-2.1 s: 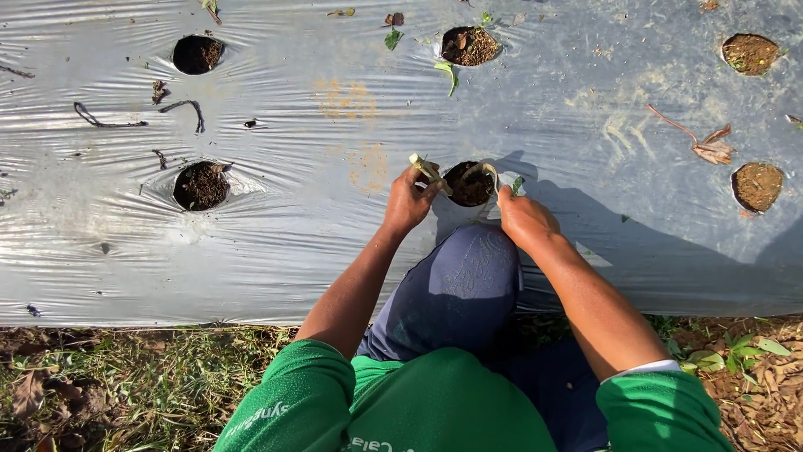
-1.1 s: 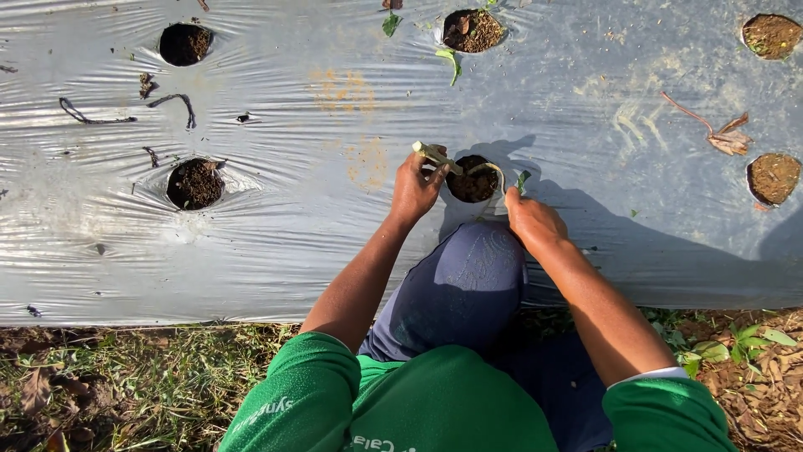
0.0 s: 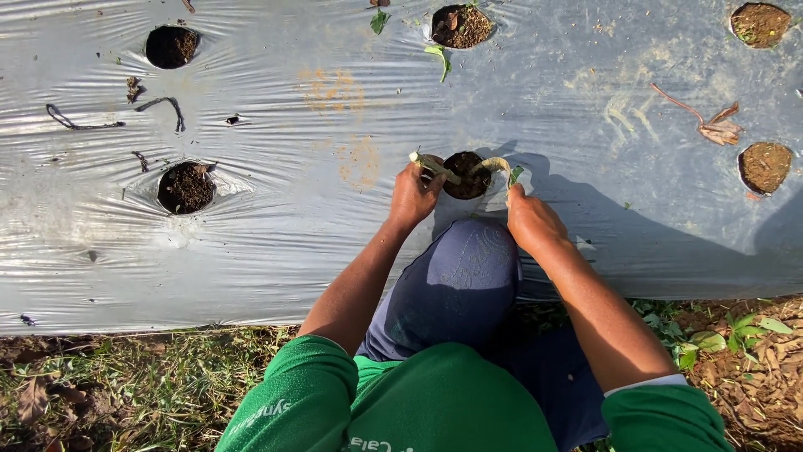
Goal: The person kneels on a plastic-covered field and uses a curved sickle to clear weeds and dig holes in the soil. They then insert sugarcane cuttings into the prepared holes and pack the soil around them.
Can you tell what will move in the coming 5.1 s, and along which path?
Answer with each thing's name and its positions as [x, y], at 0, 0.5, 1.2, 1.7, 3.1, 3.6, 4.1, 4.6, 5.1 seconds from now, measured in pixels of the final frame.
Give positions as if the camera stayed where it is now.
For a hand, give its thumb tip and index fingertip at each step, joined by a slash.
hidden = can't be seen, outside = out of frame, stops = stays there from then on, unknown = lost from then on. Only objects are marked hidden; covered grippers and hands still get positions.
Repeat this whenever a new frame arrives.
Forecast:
curved sickle with wooden handle: [514, 193] [503, 189] [501, 188] [509, 204] [492, 189] [505, 182] [505, 213] [515, 215] [524, 218]
pale green stem cutting: [434, 168] [424, 153] [421, 149] [437, 153] [418, 146] [416, 141] [438, 151] [458, 159] [452, 156]
left hand: [444, 175]/[441, 163] [436, 161]/[430, 147] [432, 155]/[425, 142] [446, 160]/[441, 146] [431, 150]/[422, 146] [428, 148]/[420, 137] [448, 160]/[443, 147] [461, 175]/[456, 153] [462, 160]/[457, 147]
right hand: [515, 213]/[518, 191] [502, 200]/[505, 187] [503, 200]/[504, 182] [508, 201]/[514, 222] [498, 197]/[494, 185] [510, 190]/[504, 177] [499, 206]/[497, 216] [520, 223]/[518, 210] [522, 224]/[527, 218]

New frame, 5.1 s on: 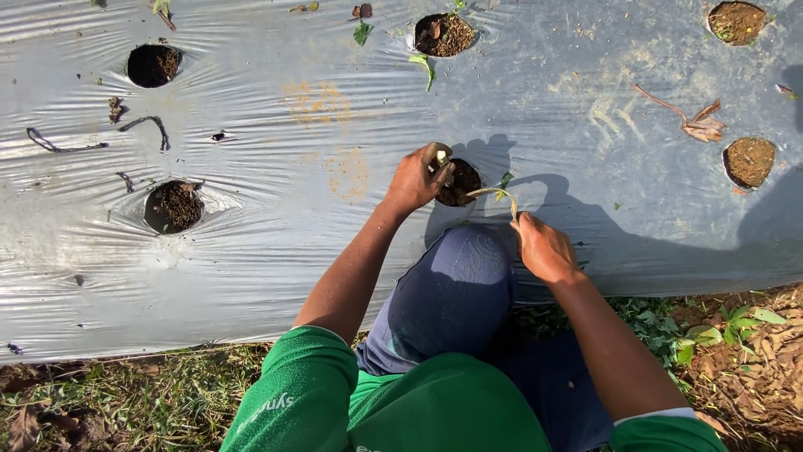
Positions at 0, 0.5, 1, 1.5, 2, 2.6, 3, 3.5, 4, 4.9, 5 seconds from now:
curved sickle with wooden handle: [517, 222] [508, 219] [510, 220] [507, 221] [493, 212] [500, 214] [499, 218] [512, 212] [514, 199] [499, 220] [501, 218]
right hand: [515, 228]/[520, 222] [502, 225]/[510, 220] [510, 228]/[512, 218] [497, 224]/[508, 217] [478, 208]/[500, 208] [494, 216]/[499, 206] [502, 226]/[502, 212] [517, 222]/[517, 209] [512, 209]/[518, 197] [505, 223]/[504, 214] [502, 220]/[507, 218]

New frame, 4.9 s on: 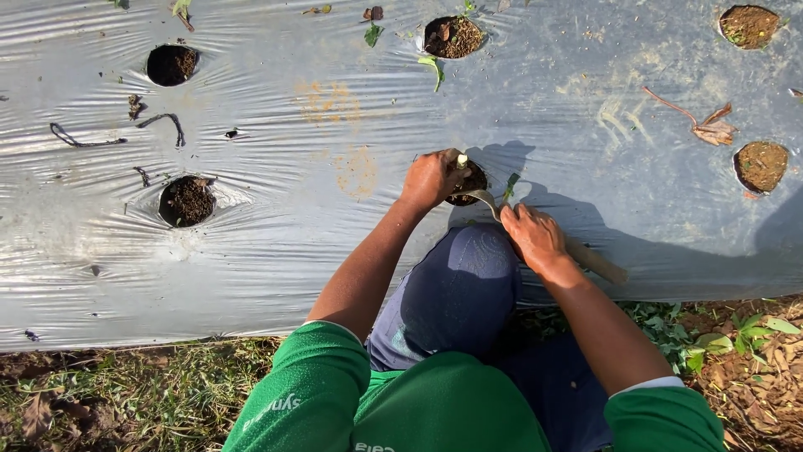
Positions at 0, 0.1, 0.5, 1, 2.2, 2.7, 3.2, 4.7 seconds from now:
curved sickle with wooden handle: [506, 220] [507, 218] [505, 217] [515, 216] [514, 194] [502, 193] [497, 187] [545, 211]
left hand: [465, 173]/[460, 163] [464, 172]/[460, 163] [462, 174]/[460, 162] [462, 173]/[459, 162] [465, 173]/[462, 163] [464, 174]/[461, 164] [463, 175]/[460, 164] [452, 185]/[441, 156]
right hand: [512, 223]/[511, 214] [508, 220]/[513, 218] [505, 220]/[507, 210] [518, 224]/[518, 208] [510, 199]/[518, 189] [502, 196]/[504, 185] [501, 196]/[500, 181] [536, 208]/[538, 206]

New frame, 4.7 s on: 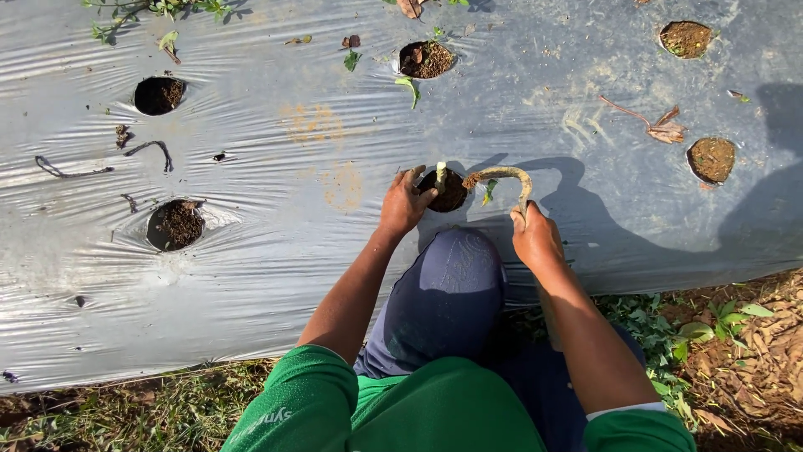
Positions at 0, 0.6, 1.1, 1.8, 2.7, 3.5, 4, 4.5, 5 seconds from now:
curved sickle with wooden handle: [524, 215] [599, 297] outside outside outside outside outside outside outside
bundle of stem cuttings: hidden hidden outside outside outside outside outside [780, 409] outside
left hand: [436, 195]/[423, 168] [489, 238]/[491, 231] outside outside outside outside outside [725, 438]/[712, 358] outside
right hand: [516, 212]/[518, 210] [598, 276]/[585, 272] outside outside outside outside outside outside outside

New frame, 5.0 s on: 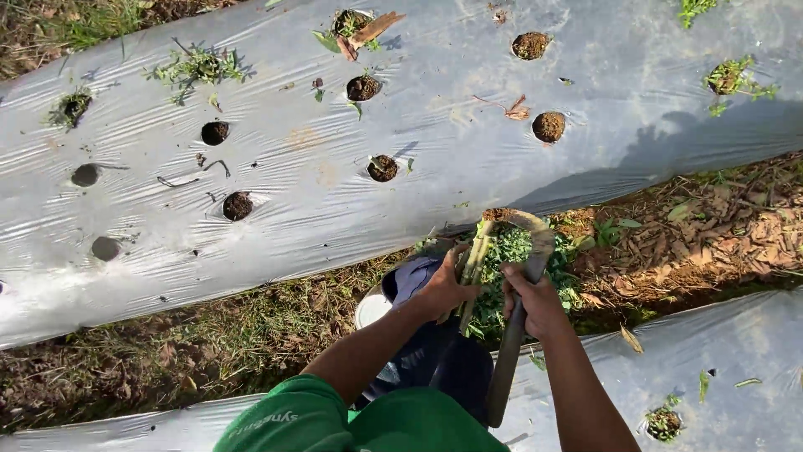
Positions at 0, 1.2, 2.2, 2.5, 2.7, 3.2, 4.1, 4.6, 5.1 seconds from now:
curved sickle with wooden handle: [527, 289] [211, 287] [188, 383] [246, 376] [276, 375] [234, 368] [216, 235] [218, 238] [229, 230]
bundle of stem cuttings: [474, 266] [154, 264] [166, 348] [225, 323] [254, 320] [230, 275] [214, 163] [189, 164] [193, 163]
left hand: [481, 289]/[466, 246] [167, 303]/[169, 252] [162, 375]/[185, 332] [218, 340]/[242, 309] [247, 333]/[272, 305] [222, 285]/[252, 267] [205, 179]/[214, 152] [191, 157]/[198, 140] [217, 176]/[221, 172]
right hand: [507, 269]/[499, 269] [188, 282]/[210, 289] [174, 364]/[190, 356] [239, 360]/[251, 348] [277, 361]/[283, 353] [245, 352]/[254, 348] [215, 216]/[225, 221] [223, 220]/[230, 223] [226, 223]/[233, 231]

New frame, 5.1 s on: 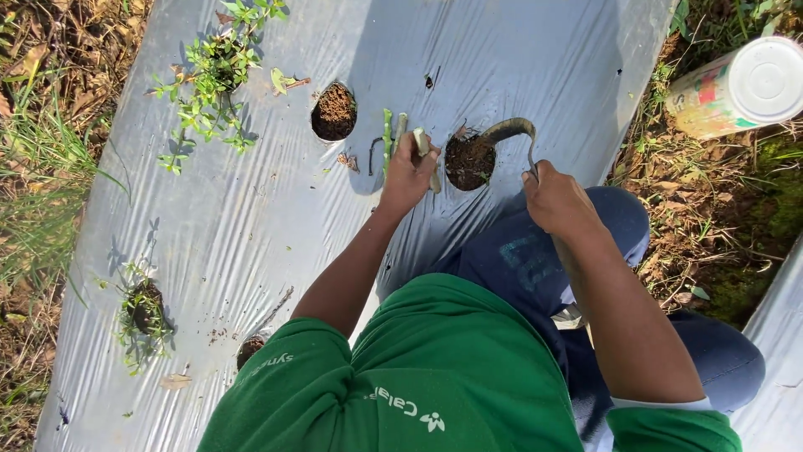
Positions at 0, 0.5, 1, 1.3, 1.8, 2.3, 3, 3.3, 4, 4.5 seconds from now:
curved sickle with wooden handle: [537, 182] [558, 235] [547, 224] [541, 218] [545, 225] [544, 225] [545, 226] [560, 224] [535, 190] [492, 172]
pale grey-green stem cutting: [427, 159] [437, 165] [451, 174] [448, 176] [445, 168] [466, 178] [464, 178] [464, 170] [443, 155] [431, 149]
left hand: [431, 151]/[428, 140] [446, 172]/[449, 168] [460, 182]/[452, 170] [454, 180]/[448, 173] [454, 173]/[444, 168] [481, 183]/[472, 163] [472, 182]/[463, 173] [471, 173]/[467, 168] [444, 145]/[451, 136] [436, 145]/[426, 137]
right hand: [528, 173]/[536, 182] [541, 198]/[541, 213] [530, 192]/[532, 206] [525, 189]/[522, 204] [540, 191]/[525, 197] [541, 192]/[525, 198] [542, 192]/[527, 198] [560, 192]/[541, 196] [529, 183]/[534, 189] [498, 185]/[502, 172]

